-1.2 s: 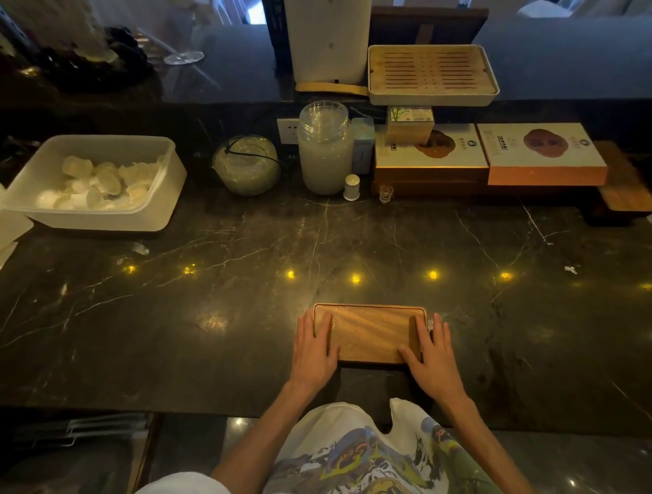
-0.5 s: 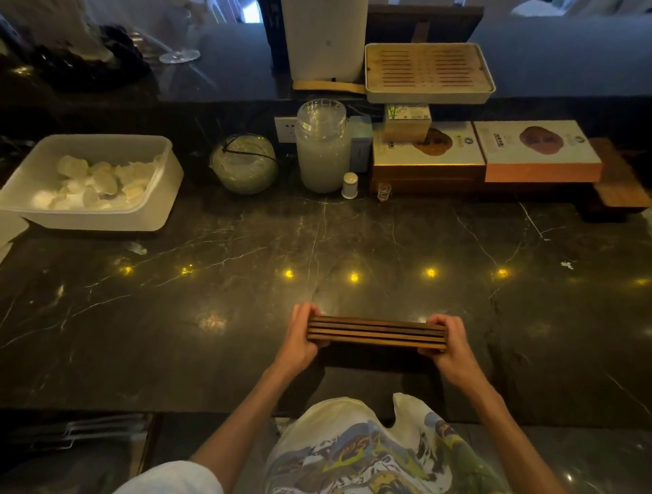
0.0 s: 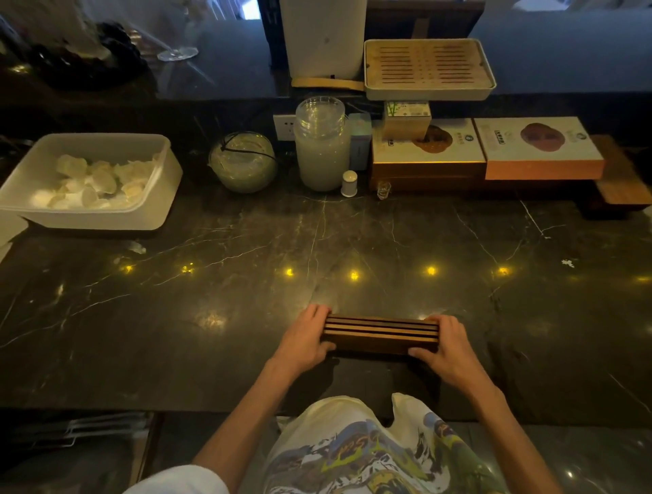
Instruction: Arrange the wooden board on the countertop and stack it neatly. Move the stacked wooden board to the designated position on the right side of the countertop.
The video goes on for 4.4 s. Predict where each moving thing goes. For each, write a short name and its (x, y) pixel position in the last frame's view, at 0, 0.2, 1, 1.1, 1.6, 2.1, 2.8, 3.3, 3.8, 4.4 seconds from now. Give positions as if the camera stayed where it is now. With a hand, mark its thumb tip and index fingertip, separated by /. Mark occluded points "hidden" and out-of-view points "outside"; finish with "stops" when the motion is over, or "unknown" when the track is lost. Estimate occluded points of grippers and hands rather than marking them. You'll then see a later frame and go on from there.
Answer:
stack of rectangular wooden boards: (380, 334) (382, 339) (381, 335) (381, 336) (490, 357) (600, 419) outside outside outside outside
left hand: (336, 345)/(334, 315) (353, 350)/(353, 317) (355, 349)/(349, 322) (360, 346)/(349, 319) (461, 342)/(447, 342) (613, 414)/(544, 379) outside outside outside outside/(642, 171)
right hand: (410, 351)/(423, 322) (400, 355)/(410, 327) (353, 344)/(356, 315) (354, 342)/(359, 316) (498, 348)/(484, 339) (647, 433)/(606, 393) outside outside outside outside

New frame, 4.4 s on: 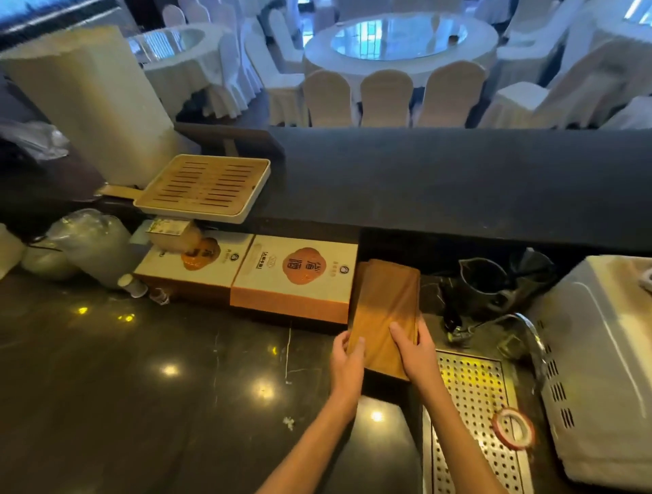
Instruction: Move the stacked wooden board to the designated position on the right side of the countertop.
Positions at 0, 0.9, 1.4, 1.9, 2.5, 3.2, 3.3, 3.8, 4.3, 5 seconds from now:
stack of rectangular wooden boards: (385, 317) (376, 307) (377, 299) stops
left hand: (363, 336)/(355, 329) (359, 344)/(349, 334) (363, 331)/(352, 332) (362, 332)/(358, 332) (332, 320)/(343, 339) (345, 331)/(361, 335) (345, 329)/(361, 333) (352, 332)/(350, 327) (356, 331)/(351, 327) (366, 346)/(354, 314)
right hand: (391, 323)/(407, 307) (382, 312)/(405, 299) (384, 303)/(399, 295) (389, 306)/(393, 309) (392, 269)/(388, 282) (384, 273)/(387, 278) (383, 270)/(383, 276) (399, 320)/(386, 318) (393, 318)/(394, 319) (386, 352)/(410, 326)

